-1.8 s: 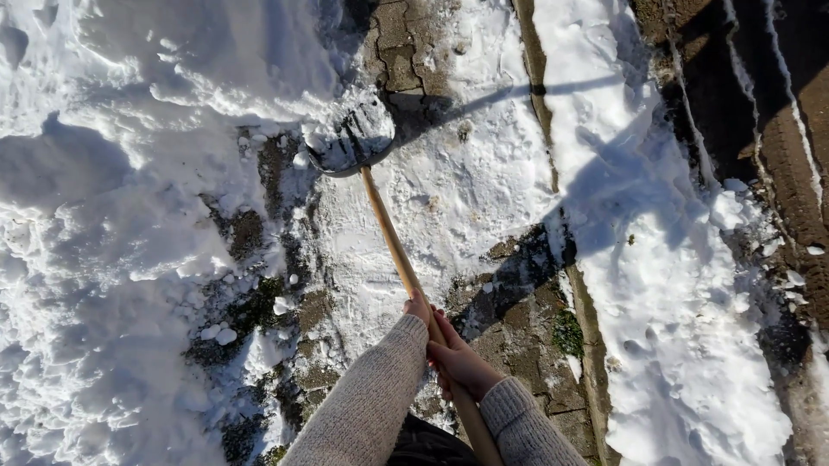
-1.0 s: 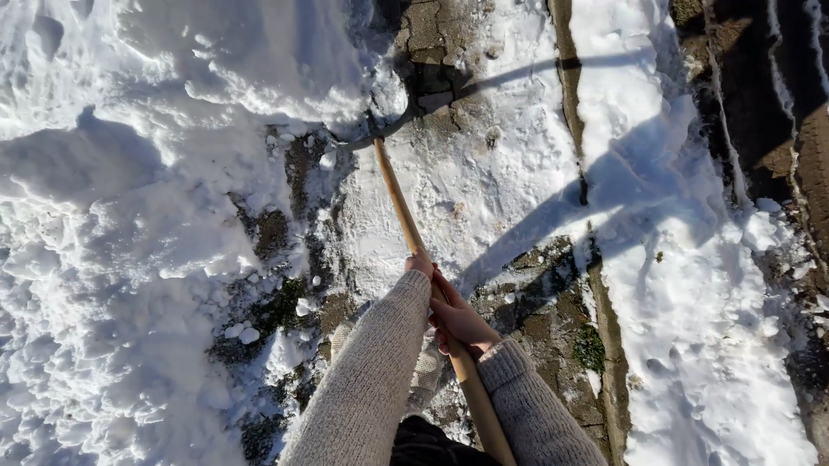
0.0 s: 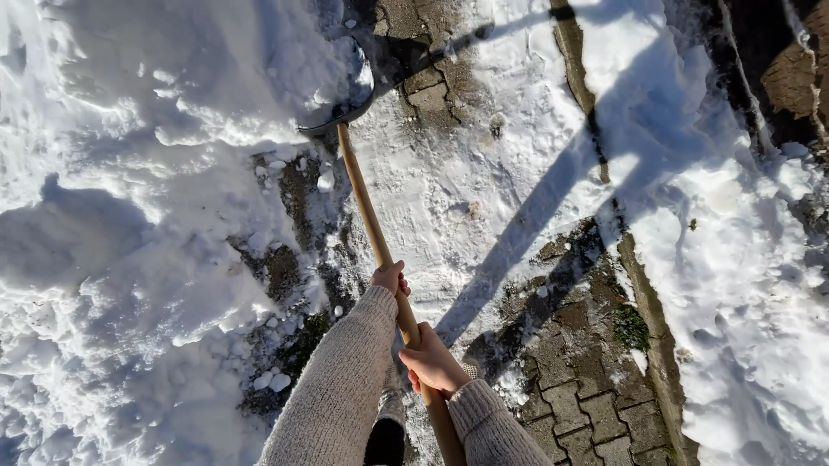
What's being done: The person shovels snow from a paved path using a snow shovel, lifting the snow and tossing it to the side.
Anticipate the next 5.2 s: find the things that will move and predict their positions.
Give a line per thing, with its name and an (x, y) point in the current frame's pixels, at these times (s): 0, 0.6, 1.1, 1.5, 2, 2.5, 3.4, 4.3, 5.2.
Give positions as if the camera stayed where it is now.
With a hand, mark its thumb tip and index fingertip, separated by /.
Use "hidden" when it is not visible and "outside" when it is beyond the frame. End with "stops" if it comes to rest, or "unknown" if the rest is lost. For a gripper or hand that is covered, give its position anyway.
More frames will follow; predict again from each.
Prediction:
black snow shovel with wooden handle: (359, 189) (372, 222) (372, 224) (221, 247) (221, 232) (468, 207) (601, 365) outside outside
left hand: (404, 258)/(401, 267) (428, 294)/(426, 304) (434, 287)/(432, 299) (334, 287)/(334, 302) (346, 264)/(346, 279) (528, 292)/(500, 277) outside outside outside
right hand: (400, 350)/(404, 340) (420, 372)/(425, 367) (442, 383)/(447, 373) (372, 416)/(371, 387) (389, 398)/(382, 361) (519, 343)/(508, 333) (556, 348)/(558, 360) outside outside

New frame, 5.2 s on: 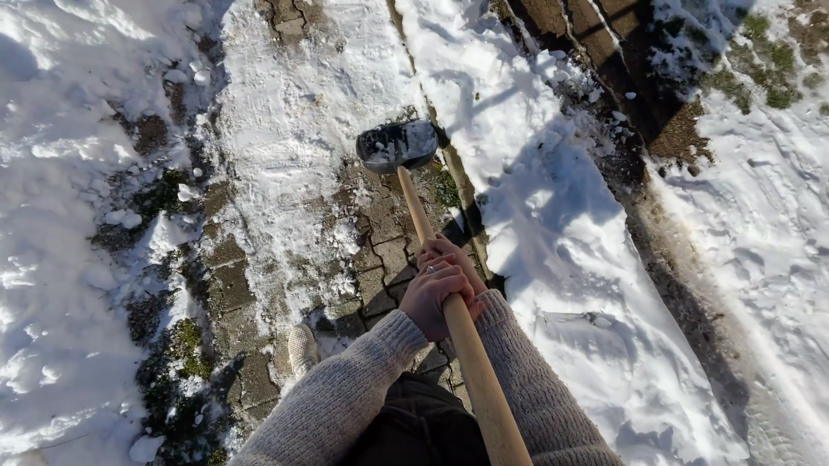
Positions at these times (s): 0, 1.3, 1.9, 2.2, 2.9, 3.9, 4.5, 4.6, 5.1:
black snow shovel with wooden handle: (420, 217) (432, 216) (423, 222) (420, 208) (426, 208) (418, 206) (405, 166) (399, 164) (386, 102)
left hand: (481, 303)/(466, 304) (454, 260)/(459, 234) (445, 288)/(436, 293) (445, 274)/(437, 293) (448, 263)/(433, 280) (451, 251)/(434, 268) (427, 220)/(411, 238) (421, 205)/(408, 223) (409, 154)/(399, 175)
right hand: (433, 244)/(421, 246) (455, 253)/(448, 235) (441, 309)/(443, 290) (443, 305)/(444, 285) (445, 284)/(446, 267) (436, 280)/(436, 268) (423, 237)/(421, 228) (417, 221)/(414, 213) (407, 162)/(404, 156)

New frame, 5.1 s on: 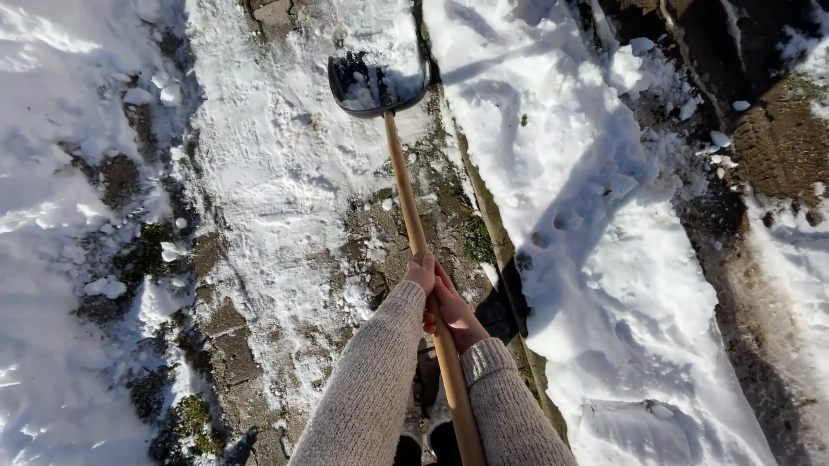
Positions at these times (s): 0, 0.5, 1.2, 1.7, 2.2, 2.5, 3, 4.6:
black snow shovel with wooden handle: (402, 179) (408, 99) (383, 30) outside outside outside outside (409, 68)
left hand: (433, 252)/(420, 266) (448, 164)/(433, 186) (430, 107)/(424, 129) (386, 63)/(388, 79) (385, 26)/(383, 43) (458, 15)/(431, 14) (456, 112)/(454, 126) (396, 101)/(396, 100)
right hand: (431, 279)/(427, 263) (447, 180)/(439, 173) (425, 103)/(420, 116) (368, 73)/(377, 88) (368, 25)/(372, 33) (458, 32)/(462, 38) (453, 165)/(450, 161) (414, 82)/(429, 114)

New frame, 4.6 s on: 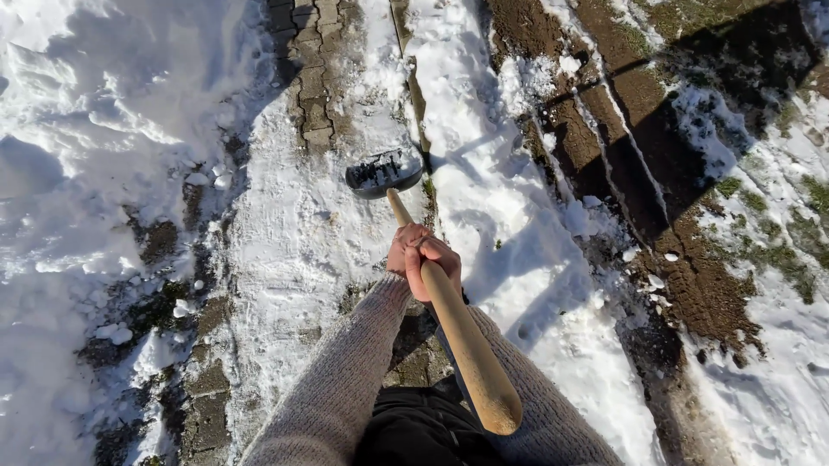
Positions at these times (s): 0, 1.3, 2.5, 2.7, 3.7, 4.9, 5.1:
black snow shovel with wooden handle: (408, 225) (409, 224) (405, 355) (393, 386) (404, 388) (437, 323) (432, 328)
left hand: (398, 236)/(398, 236) (449, 254)/(440, 255) (453, 366)/(448, 365) (444, 391)/(438, 389) (449, 392)/(446, 405) (478, 344)/(468, 344) (474, 355)/(463, 355)
right hand: (407, 245)/(413, 262) (414, 242)/(417, 266) (419, 428)/(417, 444) outside outside (457, 408)/(459, 416) (446, 422)/(452, 428)

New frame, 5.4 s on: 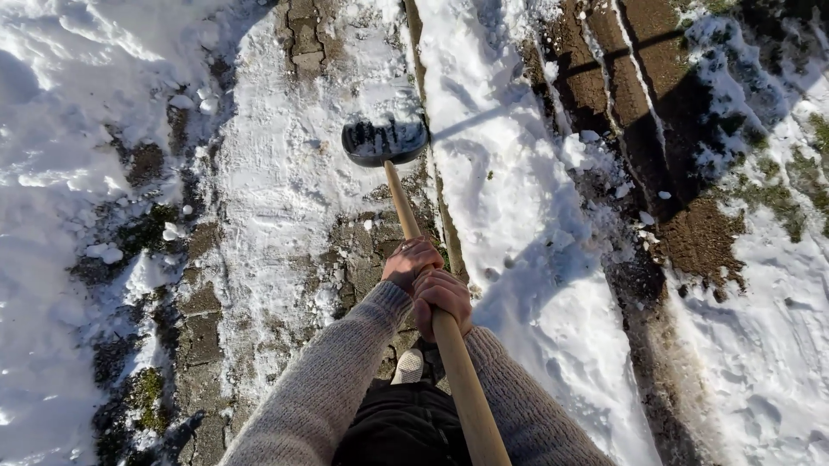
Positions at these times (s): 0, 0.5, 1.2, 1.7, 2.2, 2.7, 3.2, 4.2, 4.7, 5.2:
black snow shovel with wooden handle: (403, 207) (390, 226) (373, 213) (384, 211) (389, 233) (380, 234) (390, 167) (392, 100) (465, 39) (428, 88)
left hand: (447, 261)/(440, 259) (432, 296)/(421, 299) (415, 304)/(407, 309) (421, 294)/(410, 298) (404, 293)/(402, 285) (396, 305)/(395, 309) (396, 221)/(391, 238) (397, 156)/(405, 166) (466, 109)/(440, 104) (443, 156)/(444, 170)
right hand: (416, 294)/(416, 304) (390, 342)/(395, 350) (363, 341)/(369, 350) (381, 343)/(385, 350) (412, 369)/(393, 352) (385, 351)/(394, 328) (390, 256)/(396, 237) (392, 182)/(400, 185) (460, 134)/(466, 148) (433, 210)/(437, 211)

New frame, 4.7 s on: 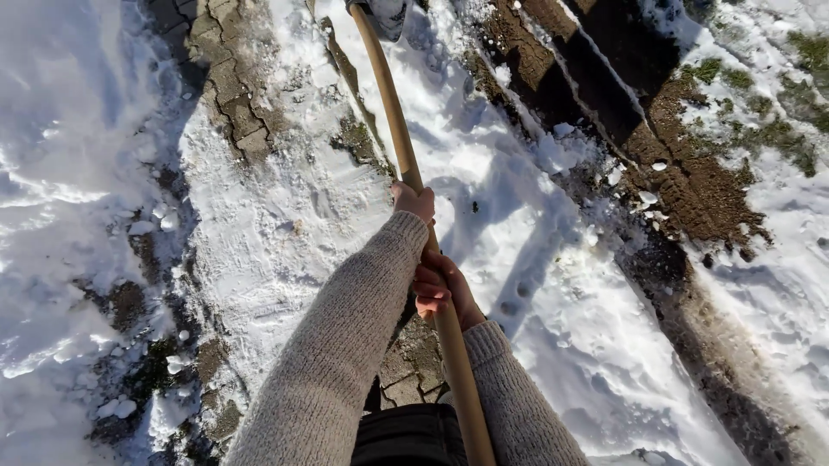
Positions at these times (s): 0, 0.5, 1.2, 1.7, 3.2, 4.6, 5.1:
black snow shovel with wooden handle: (400, 133) (378, 205) (416, 227) (405, 233) (382, 399) outside outside
left hand: (426, 190)/(398, 187) (418, 257)/(424, 269) (446, 277)/(469, 279) (433, 283)/(458, 289) (433, 431)/(433, 439) outside outside
right hand: (428, 255)/(440, 270) (426, 348)/(430, 337) (474, 363)/(482, 330) (455, 376)/(465, 343) outside outside outside

